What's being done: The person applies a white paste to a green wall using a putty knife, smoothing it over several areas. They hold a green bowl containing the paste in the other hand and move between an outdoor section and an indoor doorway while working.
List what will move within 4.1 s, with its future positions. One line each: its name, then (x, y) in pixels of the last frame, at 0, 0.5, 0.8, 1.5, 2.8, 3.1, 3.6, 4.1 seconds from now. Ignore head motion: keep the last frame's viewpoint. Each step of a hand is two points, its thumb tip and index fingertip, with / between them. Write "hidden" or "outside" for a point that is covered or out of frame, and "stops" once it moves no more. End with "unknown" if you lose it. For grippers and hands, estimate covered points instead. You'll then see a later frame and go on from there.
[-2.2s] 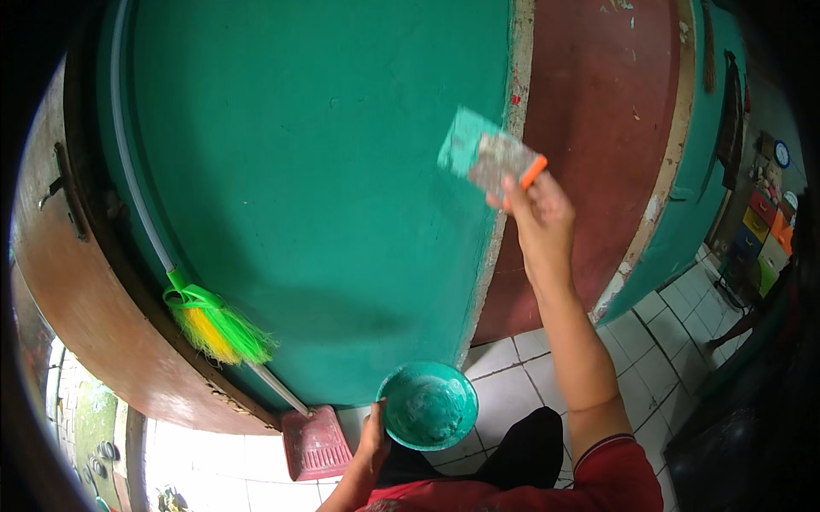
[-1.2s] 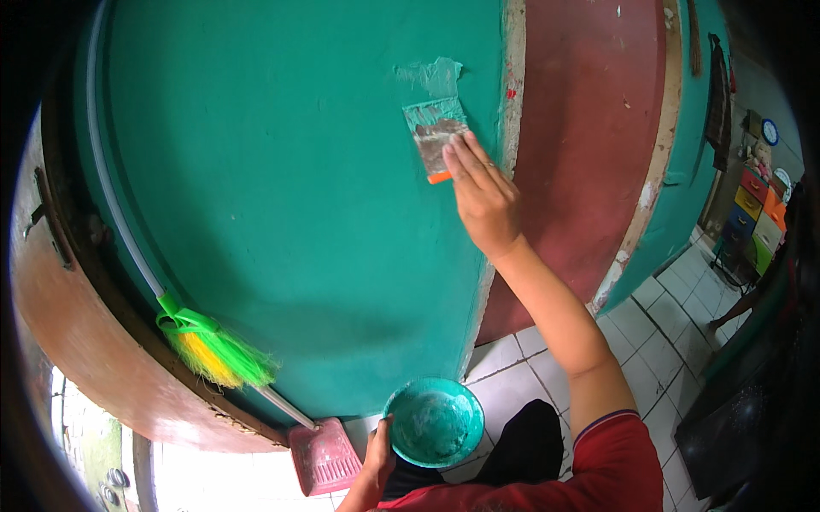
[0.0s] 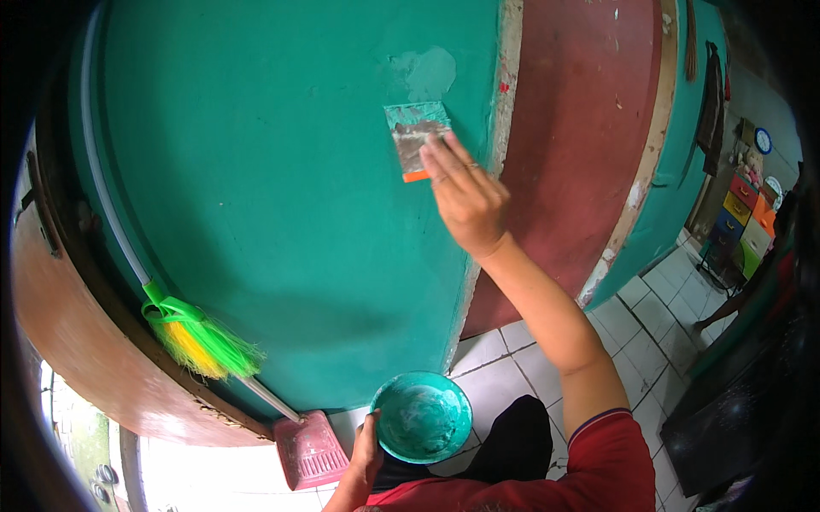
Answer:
putty knife with orange grip: (419, 140) (426, 144) (453, 77) (456, 81) (410, 91) (416, 145) (431, 100) (451, 141)
right hand: (439, 165)/(428, 146) (443, 170)/(434, 152) (473, 109)/(464, 91) (472, 111)/(462, 94) (426, 129)/(413, 106) (442, 179)/(433, 156) (431, 113)/(429, 124) (456, 157)/(451, 166)

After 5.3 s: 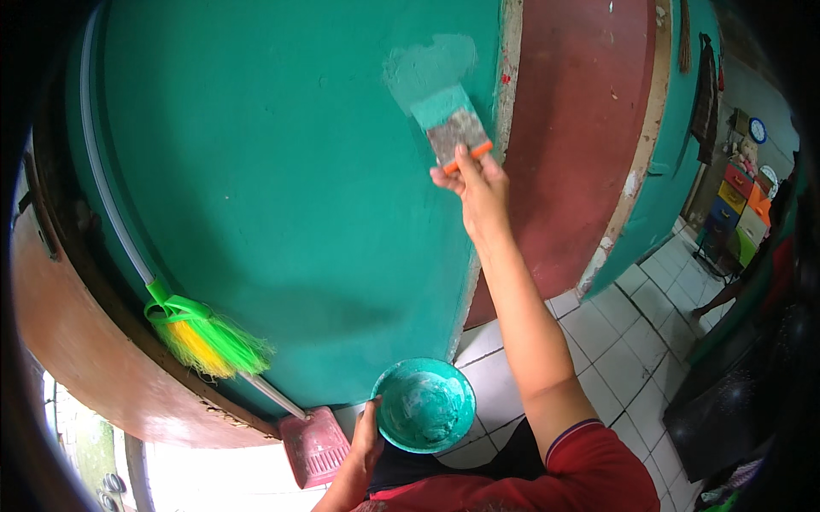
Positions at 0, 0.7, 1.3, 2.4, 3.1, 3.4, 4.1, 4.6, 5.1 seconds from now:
putty knife with orange grip: (452, 127) (459, 79) (476, 100) (422, 380) (418, 369) (420, 379) (423, 341) (478, 54) (407, 27)
green plastic bowl of paste: (423, 406) (423, 398) (422, 388) (413, 376) (415, 376) (413, 376) (415, 379) (407, 385) (400, 399)
left hand: (376, 397)/(388, 395) (375, 394)/(388, 391) (372, 388)/(384, 382) (361, 371)/(375, 373) (371, 372)/(385, 379) (369, 371)/(382, 375) (359, 379)/(374, 375) (354, 389)/(369, 384) (348, 401)/(365, 396)
right hand: (461, 144)/(451, 152) (469, 95)/(459, 104) (482, 114)/(473, 125) (434, 368)/(428, 366) (424, 364)/(422, 360) (425, 371)/(422, 367) (441, 326)/(435, 322) (489, 82)/(496, 82) (411, 61)/(410, 39)

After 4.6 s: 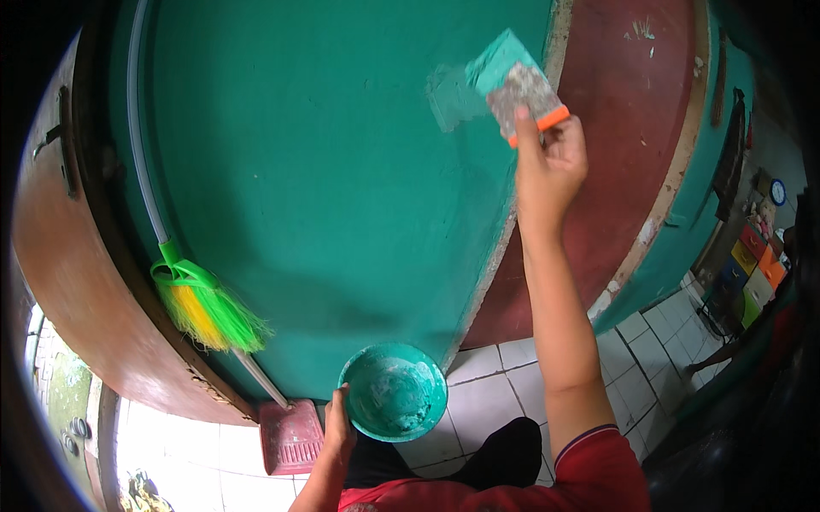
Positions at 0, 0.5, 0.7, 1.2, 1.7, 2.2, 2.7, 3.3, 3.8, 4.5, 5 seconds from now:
putty knife with orange grip: (516, 86) (455, 48) (445, 51) (427, 60) (441, 56) (470, 40) (544, 31) (505, 26) (477, 37) (474, 57) (430, 72)
green plastic bowl of paste: (393, 392) (384, 404) (379, 406) (381, 407) (383, 409) (386, 409) (386, 409) (389, 403) (398, 405) (398, 412) (395, 413)
left hand: (341, 386)/(357, 384) (333, 397)/(351, 395) (328, 399)/(346, 397) (331, 397)/(348, 397) (332, 400)/(350, 399) (335, 400)/(353, 400) (335, 401)/(352, 400) (340, 394)/(355, 394) (348, 395)/(362, 395) (349, 400)/(363, 401) (347, 402)/(361, 403)
right hand: (523, 114)/(529, 115) (452, 81)/(455, 60) (439, 86)/(441, 63) (430, 95)/(432, 80) (437, 92)/(438, 70) (469, 72)/(469, 50) (551, 48)/(553, 50) (522, 18)/(519, 16) (491, 66)/(487, 40) (482, 82)/(480, 60) (442, 96)/(437, 69)

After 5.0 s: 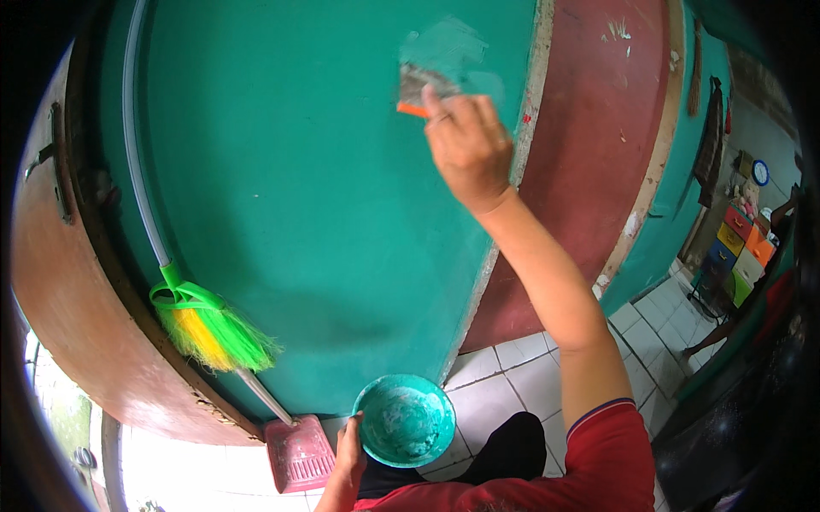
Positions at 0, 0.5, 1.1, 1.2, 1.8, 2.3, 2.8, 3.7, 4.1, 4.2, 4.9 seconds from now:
putty knife with orange grip: (425, 86) (419, 100) (475, 78) (487, 58) (434, 64) (424, 94) (363, 124) (380, 146) (387, 146) (397, 156) (403, 134)
right hand: (437, 109)/(433, 84) (436, 127)/(424, 106) (479, 108)/(473, 84) (488, 92)/(483, 69) (451, 95)/(434, 73) (449, 120)/(431, 100) (390, 154)/(371, 137) (411, 166)/(389, 153) (419, 171)/(396, 153) (428, 179)/(405, 162) (442, 149)/(415, 137)

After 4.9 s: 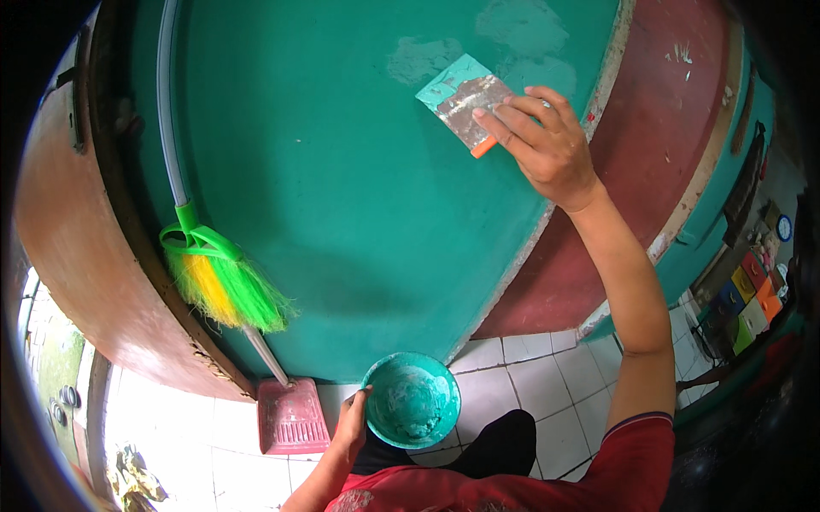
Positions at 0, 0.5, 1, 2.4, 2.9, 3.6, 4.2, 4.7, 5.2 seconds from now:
putty knife with orange grip: (468, 104) (490, 129) (504, 82) (502, 77) (514, 113) (538, 128) (554, 133) (521, 139) (526, 134)
right hand: (506, 128)/(481, 109) (522, 155)/(502, 137) (513, 118)/(507, 97) (519, 115)/(508, 92) (539, 145)/(524, 124) (552, 160)/(543, 143) (562, 160)/(557, 143) (531, 169)/(525, 152) (531, 163)/(525, 145)

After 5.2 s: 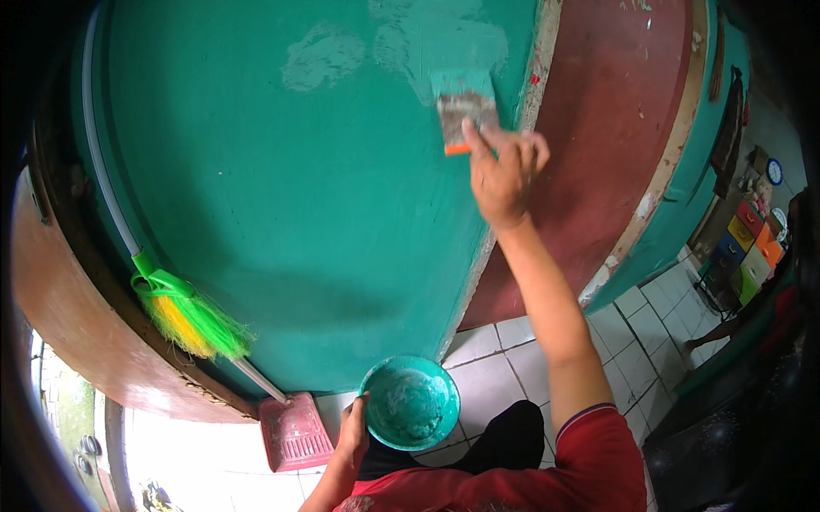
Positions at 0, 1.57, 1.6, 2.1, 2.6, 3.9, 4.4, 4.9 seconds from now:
putty knife with orange grip: (465, 110) (485, 124) (485, 113) (451, 135) (437, 109) (485, 101) (494, 69) (514, 65)
right hand: (478, 141)/(465, 123) (496, 154)/(484, 139) (495, 146)/(483, 130) (470, 165)/(453, 150) (462, 143)/(441, 128) (496, 133)/(485, 115) (506, 109)/(496, 86) (524, 104)/(515, 81)

